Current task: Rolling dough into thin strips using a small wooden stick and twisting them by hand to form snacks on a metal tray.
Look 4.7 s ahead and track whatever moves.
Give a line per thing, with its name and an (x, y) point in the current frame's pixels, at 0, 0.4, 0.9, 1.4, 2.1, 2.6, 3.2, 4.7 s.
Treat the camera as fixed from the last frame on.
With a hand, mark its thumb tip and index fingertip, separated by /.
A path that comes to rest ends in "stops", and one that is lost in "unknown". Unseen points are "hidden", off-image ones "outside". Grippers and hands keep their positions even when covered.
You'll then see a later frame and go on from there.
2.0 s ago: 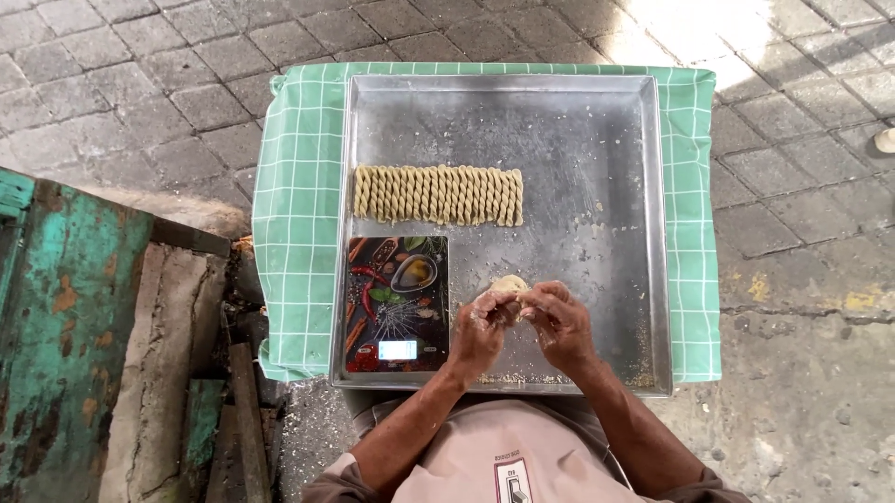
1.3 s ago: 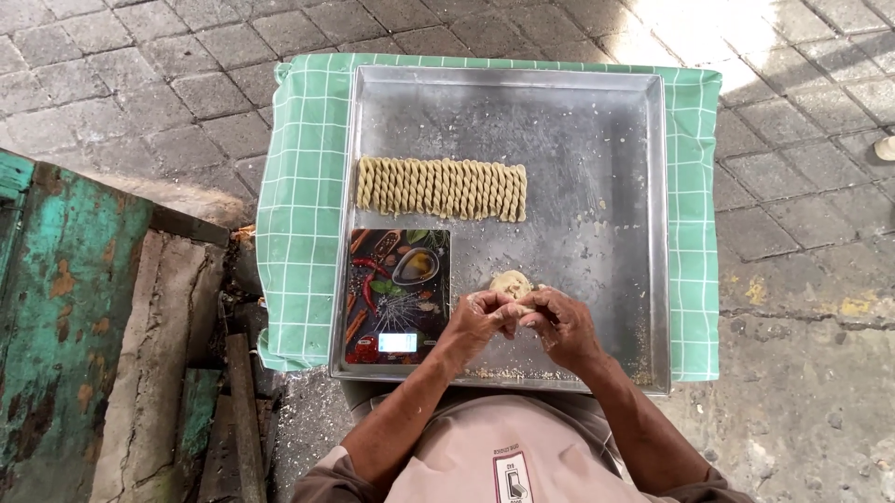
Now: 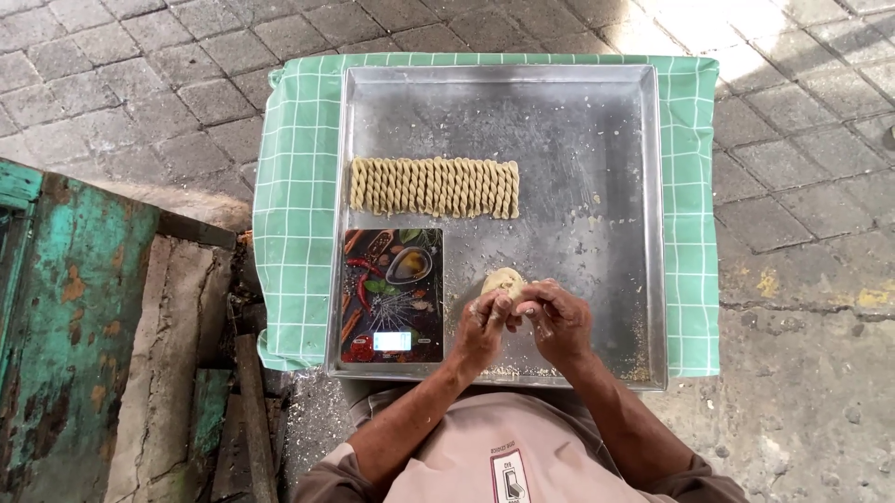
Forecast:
left hand: (506, 296)/(516, 319) (518, 307)/(514, 299) (505, 298)/(506, 292) (505, 295)/(514, 321) (518, 303)/(515, 293) (516, 304)/(511, 293) (515, 309)/(521, 330) (508, 301)/(507, 286)

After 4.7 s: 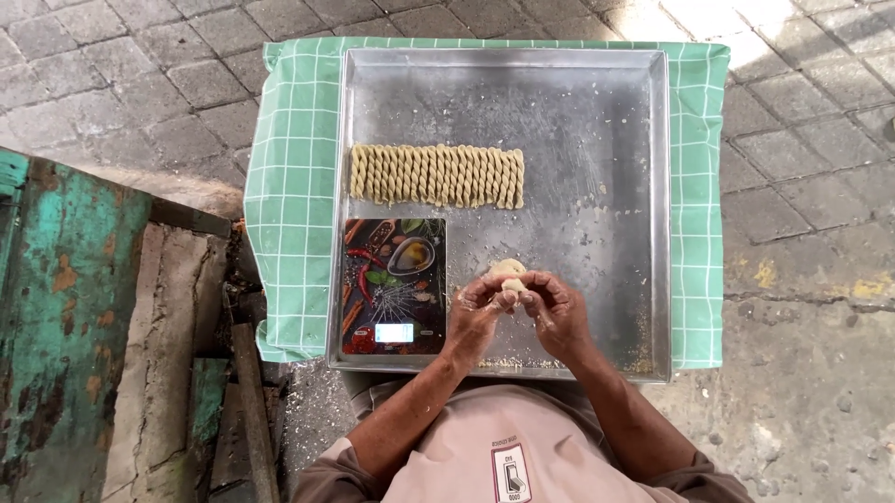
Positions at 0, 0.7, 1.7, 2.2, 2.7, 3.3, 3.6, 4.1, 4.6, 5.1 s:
dough piece for rolling: (512, 288) (530, 294) (513, 288) (513, 294) (517, 289) (523, 300) (527, 298) (514, 295) stops
left hand: (515, 294)/(514, 279) (528, 297)/(528, 289) (515, 294)/(514, 276) (515, 297)/(511, 282) (512, 286)/(513, 288) (518, 293)/(523, 301) (519, 299)/(524, 304) (514, 294)/(510, 283) (500, 293)/(513, 321) (505, 292)/(504, 293)
right hand: (523, 291)/(521, 284) (540, 298)/(533, 292) (521, 297)/(520, 281) (529, 292)/(522, 282) (523, 292)/(523, 273) (525, 308)/(528, 288) (531, 300)/(530, 290) (515, 302)/(519, 293) (507, 311)/(514, 291) (507, 306)/(510, 300)

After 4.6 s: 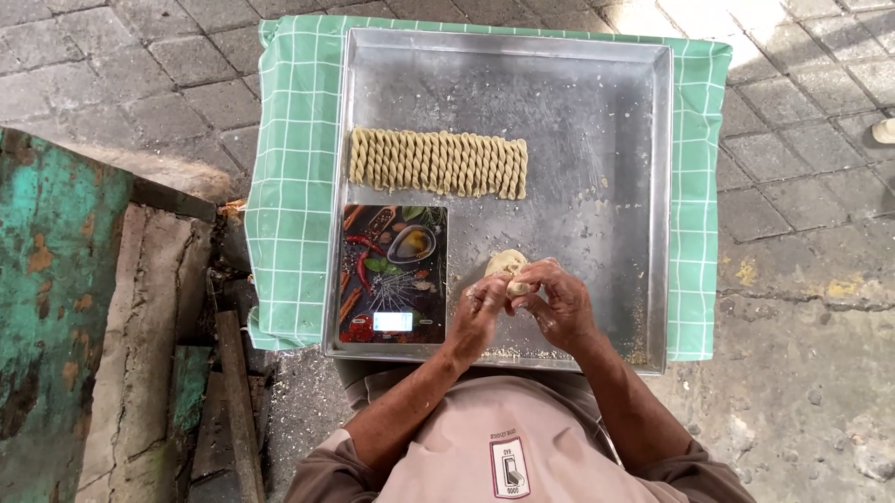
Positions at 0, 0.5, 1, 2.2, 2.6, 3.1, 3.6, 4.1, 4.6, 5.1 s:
dough piece for rolling: (517, 288) (518, 283) (524, 291) (514, 283) (507, 279) (518, 282) (526, 282) (538, 280) (526, 288) hidden
left hand: (506, 281)/(517, 310) (513, 280)/(509, 281) (524, 285)/(525, 311) (514, 280)/(514, 275) (502, 268)/(505, 283) (507, 272)/(513, 285) (519, 277)/(520, 280) (529, 290)/(534, 290) (535, 290)/(535, 268) (497, 262)/(537, 229)
right hand: (513, 299)/(520, 280) (510, 294)/(514, 289) (520, 301)/(527, 290) (514, 286)/(514, 273) (514, 272)/(513, 265) (520, 281)/(517, 282) (525, 287)/(528, 277) (543, 280)/(542, 277) (539, 276)/(531, 306) (541, 301)/(554, 237)

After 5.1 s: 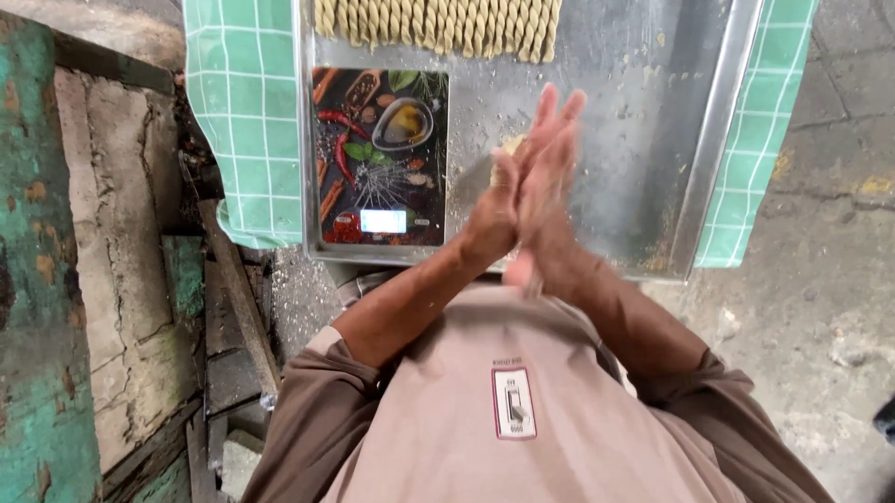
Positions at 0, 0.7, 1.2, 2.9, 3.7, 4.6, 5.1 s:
left hand: (510, 155)/(567, 106) (432, 246)/(492, 75) (470, 199)/(532, 124) (333, 79)/(283, 49) (343, 83)/(289, 55) (336, 86)/(283, 56) (338, 89)/(284, 51)
right hand: (566, 209)/(595, 119) (454, 143)/(486, 91) (488, 228)/(596, 78) (579, 18)/outside (591, 12)/outside unknown

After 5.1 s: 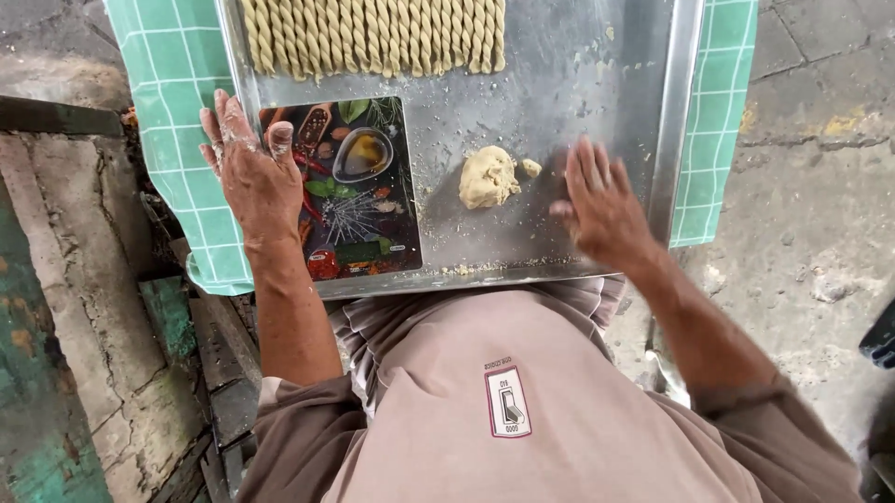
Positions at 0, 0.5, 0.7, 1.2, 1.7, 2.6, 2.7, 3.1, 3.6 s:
dough piece for rolling: hidden hidden hidden (578, 90) (593, 89) (578, 50) (578, 49) (589, 162) (577, 52)
tiny dough scrap: (530, 168) (530, 168) (530, 168) (530, 168) (522, 186) hidden hidden hidden hidden

